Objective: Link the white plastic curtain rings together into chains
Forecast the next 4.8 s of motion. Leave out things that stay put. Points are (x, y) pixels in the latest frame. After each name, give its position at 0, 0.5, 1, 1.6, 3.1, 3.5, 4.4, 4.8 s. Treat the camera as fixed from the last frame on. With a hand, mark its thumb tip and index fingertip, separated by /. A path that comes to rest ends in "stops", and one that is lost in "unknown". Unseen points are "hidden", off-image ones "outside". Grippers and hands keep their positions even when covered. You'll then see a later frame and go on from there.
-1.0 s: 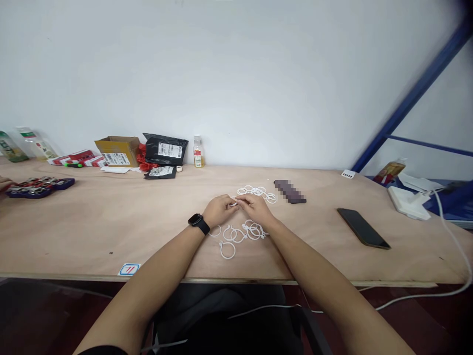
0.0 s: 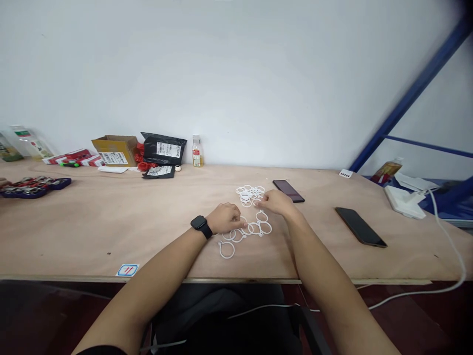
white plastic curtain ring: hidden (243, 226) (243, 226) (243, 226) (243, 226) (243, 226) (241, 208) (239, 201)
white plastic curtain ring: hidden (234, 222) (234, 222) (234, 222) (234, 202) (243, 198) hidden hidden
white plastic curtain ring: (262, 216) (248, 206) (238, 207) (237, 201) hidden hidden hidden hidden
right hand: (256, 203)/(263, 204) (249, 203)/(250, 205) (239, 203)/(236, 203) (236, 204)/(233, 198) (236, 202)/(232, 200) (247, 193)/(243, 192) (243, 199)/(240, 194) (236, 203)/(233, 198)

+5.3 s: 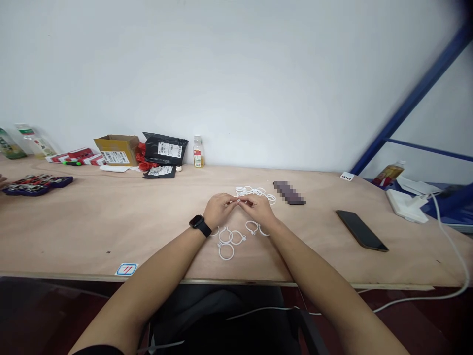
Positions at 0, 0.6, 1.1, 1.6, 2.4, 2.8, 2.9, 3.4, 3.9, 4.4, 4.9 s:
white plastic curtain ring: (265, 231) (265, 231) (265, 231) (265, 231) (265, 231) (265, 231) (265, 231) (265, 231) (263, 231) (239, 210) (239, 206)
white plastic curtain ring: (251, 227) (251, 227) (251, 227) (251, 227) (238, 207) (238, 205) (238, 205) (247, 200) hidden hidden hidden
left hand: (239, 202)/(240, 202) (237, 203)/(240, 203) (240, 206)/(243, 202) (250, 231)/(248, 230) (236, 204)/(234, 207) (239, 207)/(236, 206) (239, 206)/(237, 206) (238, 205)/(237, 197) (238, 208)/(238, 205) (239, 204)/(241, 205) (237, 201)/(236, 203)
right hand: (240, 202)/(236, 199) (241, 202)/(240, 203) (245, 195)/(244, 194) (247, 196)/(246, 193) (242, 208)/(234, 206) (241, 206)/(235, 204) (241, 205)/(237, 203) (253, 194)/(250, 187) (258, 227)/(263, 224) (240, 205)/(238, 204) (241, 201)/(239, 200)

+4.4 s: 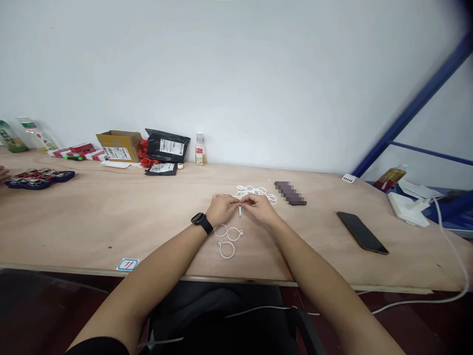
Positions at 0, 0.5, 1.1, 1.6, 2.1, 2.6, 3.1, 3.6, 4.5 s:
white plastic curtain ring: (220, 230) (220, 230) (220, 230) (220, 230) (220, 230) (220, 230) (231, 212) (240, 205) (239, 205)
white plastic curtain ring: (234, 234) (234, 234) (235, 222) (233, 205) (239, 204) hidden hidden hidden hidden
left hand: (240, 203)/(242, 204) (238, 200)/(237, 202) (236, 217)/(234, 218) (237, 200)/(237, 201) (240, 203)/(241, 201) (224, 224)/(223, 217) (230, 207)/(228, 208) (239, 202)/(241, 202) (238, 201)/(240, 202)
right hand: (241, 204)/(240, 203) (242, 199)/(240, 199) (243, 200)/(241, 198) (240, 201)/(236, 201) (241, 202)/(237, 203) (250, 195)/(246, 194) (251, 195)/(249, 191) (239, 202)/(235, 198) (240, 201)/(237, 202)

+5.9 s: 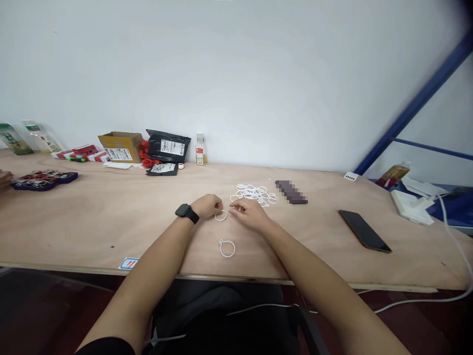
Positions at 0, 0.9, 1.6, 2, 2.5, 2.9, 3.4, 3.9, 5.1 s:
white plastic curtain ring: (228, 248) (228, 248) (228, 248) (228, 248) (230, 234) (238, 211) (239, 206) stops
white plastic curtain ring: (220, 215) (240, 205) (240, 206) (240, 204) hidden hidden hidden hidden hidden
left hand: (221, 212)/(221, 211) (239, 200)/(236, 202) (239, 202)/(238, 204) (236, 200)/(237, 197) (235, 200)/(235, 198) (238, 201)/(239, 205) (238, 200)/(238, 202) (238, 199)/(236, 203) (238, 202)/(237, 197)
right hand: (232, 209)/(230, 206) (239, 199)/(239, 197) (238, 202)/(239, 202) (245, 198)/(242, 192) (230, 235)/(229, 233) (239, 209)/(238, 211) (240, 201)/(239, 202) (240, 202)/(236, 202) (243, 200)/(238, 196)

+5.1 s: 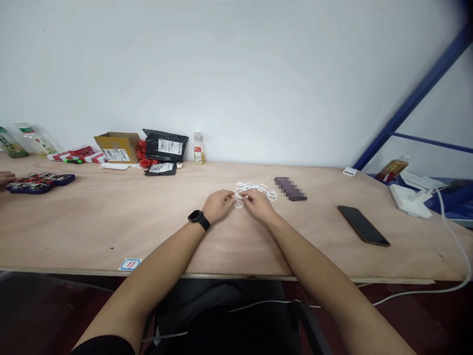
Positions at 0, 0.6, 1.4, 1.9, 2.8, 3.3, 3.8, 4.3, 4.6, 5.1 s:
pile of white curtain rings: (254, 189) (243, 194) (236, 198) (236, 190) stops
white plastic curtain ring: hidden hidden hidden hidden (235, 199) (225, 207) (218, 228) stops
left hand: (237, 200)/(236, 195) (239, 214)/(231, 196) (233, 205)/(229, 194) (228, 198)/(228, 200) (232, 197)/(235, 194) (226, 198)/(230, 203) (230, 214)/(228, 217) (235, 203)/(237, 201) stops
right hand: (242, 198)/(238, 194) (248, 196)/(250, 188) (244, 196)/(242, 194) (238, 201)/(235, 197) (239, 199)/(238, 201) (238, 205)/(235, 204) (238, 212)/(233, 212) (239, 203)/(237, 201) stops

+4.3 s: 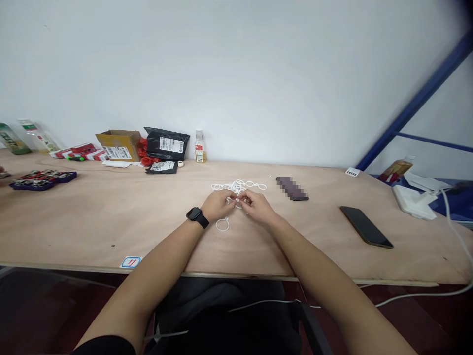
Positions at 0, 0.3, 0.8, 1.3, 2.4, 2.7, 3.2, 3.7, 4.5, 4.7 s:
white plastic curtain ring: (239, 202) (239, 201) (239, 201) (229, 209) (225, 234) stops
white plastic curtain ring: hidden hidden hidden hidden (241, 202) (244, 206) (241, 208) (239, 206) (233, 224) (233, 224)
left hand: (236, 202)/(238, 200) (235, 201)/(239, 199) (235, 203)/(238, 202) (230, 202)/(234, 204) (239, 203)/(238, 198) (243, 204)/(240, 206) (240, 206)/(235, 209) (237, 202)/(235, 207) (240, 203)/(240, 196) (239, 201)/(240, 197)
right hand: (241, 201)/(238, 199) (242, 199)/(238, 198) (241, 199)/(238, 198) (248, 197)/(244, 197) (243, 203)/(242, 201) (241, 204)/(241, 201) (244, 205)/(240, 203) (249, 200)/(241, 192) (251, 204)/(247, 204) (244, 203)/(241, 202)

